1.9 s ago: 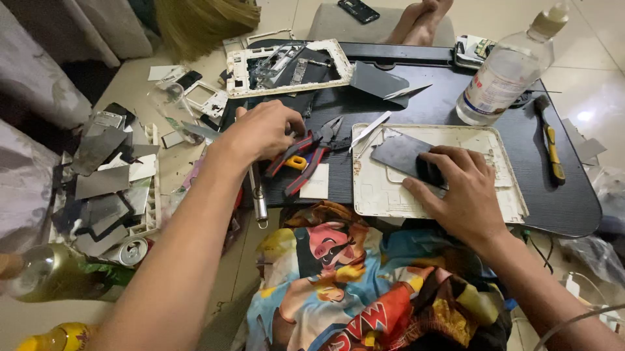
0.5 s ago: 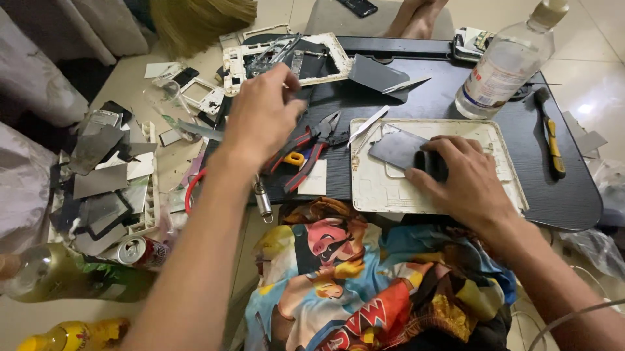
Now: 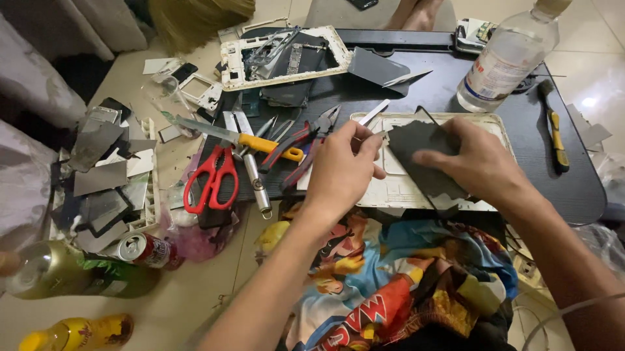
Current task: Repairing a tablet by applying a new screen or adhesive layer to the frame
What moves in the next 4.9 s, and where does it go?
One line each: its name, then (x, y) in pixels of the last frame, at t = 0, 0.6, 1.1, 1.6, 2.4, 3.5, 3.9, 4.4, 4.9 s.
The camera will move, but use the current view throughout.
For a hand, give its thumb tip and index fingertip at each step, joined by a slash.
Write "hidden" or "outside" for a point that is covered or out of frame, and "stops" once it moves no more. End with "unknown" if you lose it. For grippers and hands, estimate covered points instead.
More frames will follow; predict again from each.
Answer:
broken dark screen panel: (431, 163) (437, 172) (425, 163) (427, 162) (418, 159) (431, 162) (427, 165) stops
small razor blade: (382, 137) (393, 136) (382, 143) (385, 142) hidden (402, 155) (401, 189) (374, 156) (377, 158)
left hand: (379, 138)/(375, 151) (390, 139)/(391, 151) (376, 147)/(378, 157) (379, 148)/(381, 160) (374, 137)/(373, 144) (397, 160)/(396, 165) (391, 194)/(388, 198) (373, 160)/(369, 173) (370, 163)/(371, 171)
right hand: (413, 157)/(435, 148) (432, 150)/(435, 161) (405, 163)/(426, 134) (401, 170)/(427, 131) (414, 171)/(406, 152) (428, 137)/(433, 140) (431, 129)/(432, 135) (397, 177)/(404, 142) (397, 175)/(404, 145)

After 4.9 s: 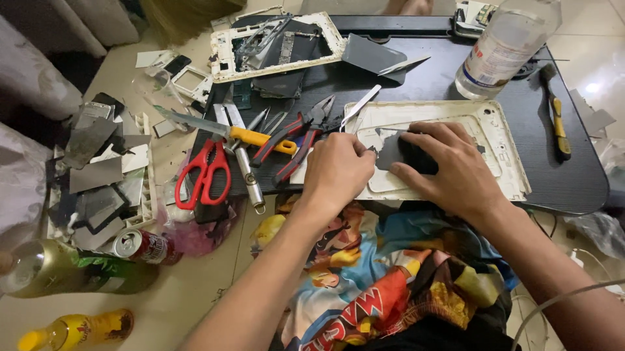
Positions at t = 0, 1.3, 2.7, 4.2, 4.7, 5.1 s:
left hand: (365, 155)/(366, 163) (363, 160)/(357, 163) (368, 151)/(372, 157) (370, 147)/(371, 153) (371, 145)/(362, 146) (374, 156)/(370, 151)
right hand: (392, 167)/(400, 136) (393, 167)/(405, 135) (398, 156)/(410, 129) stops

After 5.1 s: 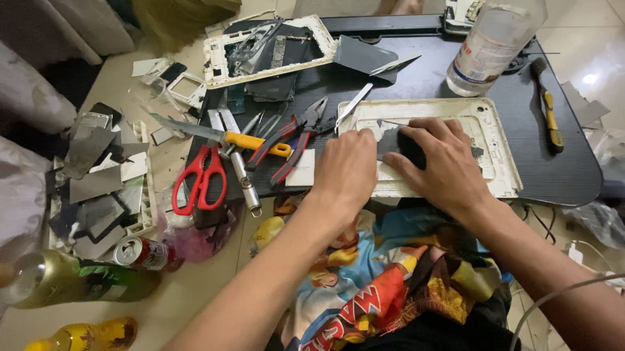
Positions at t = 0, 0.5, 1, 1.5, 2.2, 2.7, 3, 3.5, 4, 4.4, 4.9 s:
left hand: (366, 156)/(362, 151) (357, 148)/(361, 158) (358, 151)/(356, 153) (361, 160)/(367, 151) (360, 151)/(356, 160) (361, 152)/(352, 152) (364, 149)/(353, 143) (365, 163)/(367, 153) (358, 154)/(354, 161) (360, 151)/(354, 159) (365, 149)/(362, 153)

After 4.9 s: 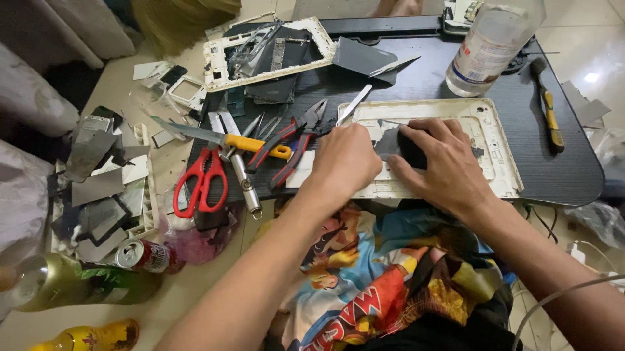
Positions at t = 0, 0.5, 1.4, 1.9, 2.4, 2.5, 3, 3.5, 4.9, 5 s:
broken dark screen panel: (416, 148) (417, 148) (418, 149) (435, 141) stops
small razor blade: (369, 145) (371, 144) (372, 144) (359, 60) (327, 36) (354, 62) (435, 115) (403, 117) (373, 140) (370, 141)
dark grey rectangular film sheet: (364, 60) (364, 60) (364, 60) (372, 58) (339, 22) (385, 60) (555, 117) (526, 128) stops
left hand: (363, 150)/(361, 154) (358, 154)/(355, 153) (359, 145)/(357, 152) (363, 58)/(360, 59) (327, 45)/(331, 44) (355, 55)/(359, 78) (431, 118)/(429, 137) (403, 116)/(399, 134) (366, 145)/(367, 152) (364, 145)/(364, 153)
right hand: (392, 159)/(400, 128) (393, 159)/(402, 128) (393, 159)/(402, 129) (393, 158)/(403, 126) (395, 156)/(406, 121) (442, 115)/(443, 99) (593, 122)/(589, 121) (539, 133)/(565, 128) (415, 148)/(433, 115) (405, 154)/(423, 116)

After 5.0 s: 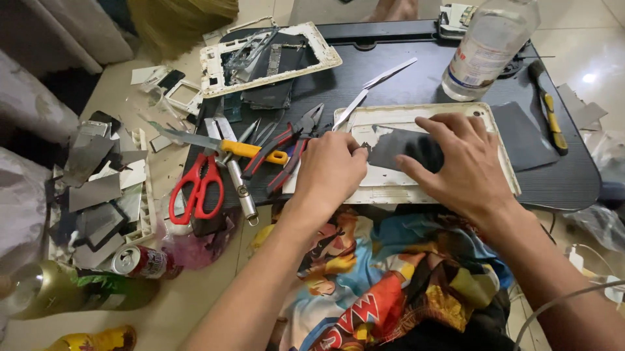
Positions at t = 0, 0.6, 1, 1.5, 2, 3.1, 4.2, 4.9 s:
left hand: (360, 151)/(359, 159) (355, 158)/(356, 162) (360, 158)/(352, 153) (349, 164)/(361, 161) (360, 154)/(350, 160) (361, 156)/(357, 159) (350, 160)/(359, 158) (365, 158)/(356, 162)
right hand: (400, 161)/(418, 122) (394, 169)/(410, 131) stops

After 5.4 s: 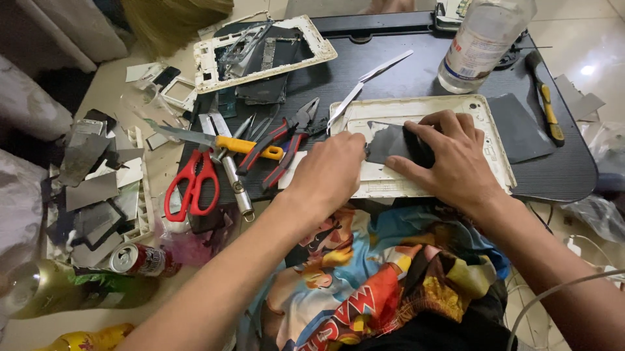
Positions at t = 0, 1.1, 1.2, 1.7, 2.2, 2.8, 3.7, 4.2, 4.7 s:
left hand: (343, 159)/(354, 158) (337, 163)/(353, 156) (352, 154)/(350, 158) (353, 150)/(354, 163) (347, 152)/(358, 155) (357, 151)/(348, 155) (362, 150)/(348, 154) (346, 160)/(355, 159) (350, 151)/(348, 149)

